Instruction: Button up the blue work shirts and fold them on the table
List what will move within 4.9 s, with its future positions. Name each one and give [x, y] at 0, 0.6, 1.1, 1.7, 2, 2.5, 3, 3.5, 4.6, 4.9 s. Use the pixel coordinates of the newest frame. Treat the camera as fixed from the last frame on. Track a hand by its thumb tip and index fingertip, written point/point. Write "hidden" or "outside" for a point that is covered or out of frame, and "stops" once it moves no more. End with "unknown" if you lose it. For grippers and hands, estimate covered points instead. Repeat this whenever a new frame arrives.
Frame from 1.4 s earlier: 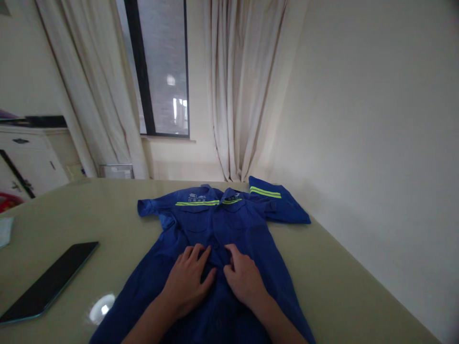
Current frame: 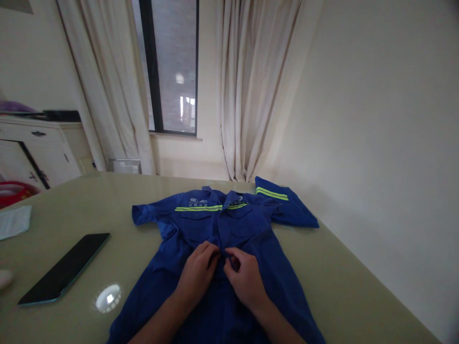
blue work shirt with reflective stripes: [220, 256] [220, 256] [220, 258] [221, 258] [222, 259] [212, 261] [213, 272] [219, 266] [218, 267] [217, 269]
left hand: [215, 254]/[222, 256] [217, 254]/[221, 256] [217, 255]/[222, 255] [223, 252]/[219, 251] [221, 257]/[225, 258] [196, 251]/[194, 234] [205, 286]/[206, 262] [210, 240]/[213, 238] [213, 242]/[219, 239] [211, 244]/[215, 243]
right hand: [227, 261]/[221, 253] [225, 259]/[217, 252] [225, 255]/[217, 255] [227, 253]/[225, 255] [227, 251]/[223, 256] [227, 256]/[226, 244] [225, 253]/[223, 250] [230, 243]/[228, 239] [224, 241]/[219, 243] [218, 246]/[219, 244]

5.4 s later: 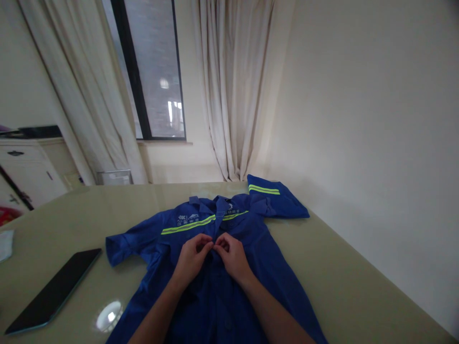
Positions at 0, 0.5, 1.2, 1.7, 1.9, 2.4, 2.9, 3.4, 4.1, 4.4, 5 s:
blue work shirt with reflective stripes: [214, 270] [216, 270] [214, 276] [218, 292] [215, 294] [214, 285] [213, 287] [214, 288] [214, 289] [214, 289] [209, 289]
left hand: [213, 242]/[213, 241] [211, 245]/[216, 245] [210, 248]/[214, 250] [202, 286]/[212, 260] [203, 272]/[206, 256] [206, 242]/[207, 243] [206, 242]/[210, 244] [209, 244]/[213, 247] [211, 240]/[208, 241] [210, 242]/[212, 240] [201, 237]/[204, 239]
right hand: [215, 246]/[215, 247] [218, 240]/[216, 247] [219, 245]/[215, 247] [215, 239]/[223, 235] [217, 237]/[219, 240] [217, 239]/[220, 245] [217, 244]/[213, 244] [218, 243]/[214, 245] [215, 244]/[210, 244] [216, 241]/[214, 242] [210, 247]/[209, 236]

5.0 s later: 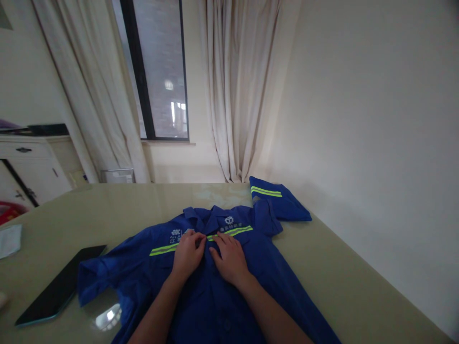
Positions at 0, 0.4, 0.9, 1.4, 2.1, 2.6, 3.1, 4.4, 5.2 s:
blue work shirt with reflective stripes: [212, 289] [216, 284] [211, 285] [213, 290] [213, 290] [215, 278] [212, 272] [216, 268] [215, 272]
left hand: [204, 237]/[206, 239] [206, 251]/[213, 236] [199, 239]/[204, 236] [207, 250]/[208, 233] [205, 255]/[221, 246] [209, 223]/[206, 216] [203, 215]/[202, 221] [200, 201]/[199, 197] [224, 228]/[224, 216]
right hand: [212, 247]/[211, 236] [219, 238]/[222, 225] [218, 242]/[222, 228] [223, 248]/[229, 234] [223, 247]/[227, 233] [230, 215]/[229, 216] [228, 220]/[226, 217] [229, 204]/[233, 202] [265, 199]/[269, 203]

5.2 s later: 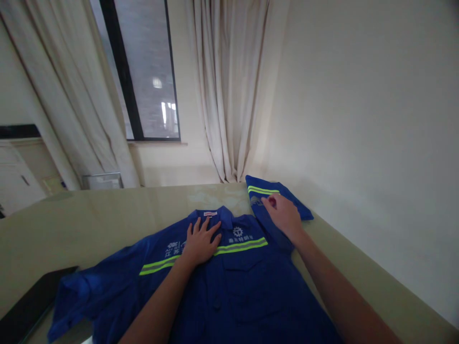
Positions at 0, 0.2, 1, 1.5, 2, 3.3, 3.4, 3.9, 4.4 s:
blue work shirt with reflective stripes: [212, 287] [208, 281] [206, 288] [209, 291] [214, 291] [216, 295] stops
left hand: [219, 235]/[219, 221] [218, 229]/[218, 218] [234, 251]/[235, 235] [245, 271]/[241, 249] [258, 257]/[248, 239] [118, 259]/[111, 243] [124, 261]/[125, 253] unknown
right hand: [264, 200]/[268, 204] [275, 231]/[282, 232] [285, 227]/[284, 215] [286, 222]/[285, 224] [297, 215]/[294, 213] [253, 260]/[250, 239] [253, 260]/[250, 239] unknown

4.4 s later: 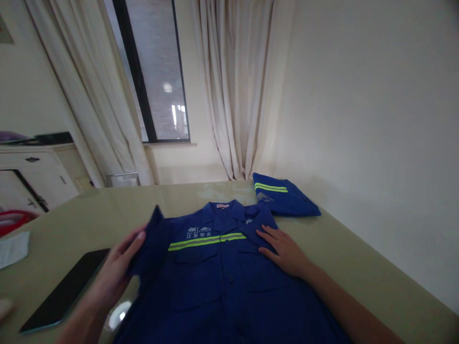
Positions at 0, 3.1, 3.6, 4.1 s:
blue work shirt with reflective stripes: [224, 279] [212, 246] [225, 287] [229, 294]
left hand: [146, 232]/[151, 229] [152, 225]/[130, 221] unknown

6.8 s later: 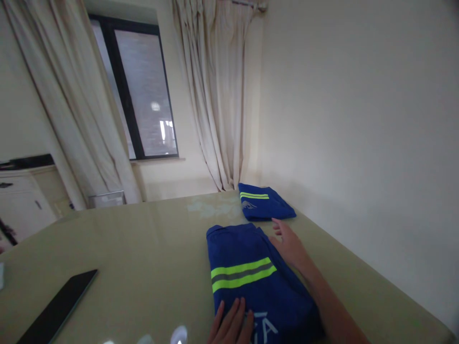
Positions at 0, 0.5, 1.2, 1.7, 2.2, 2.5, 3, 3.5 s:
blue work shirt with reflective stripes: [255, 284] [270, 296] [276, 211] [261, 195] stops

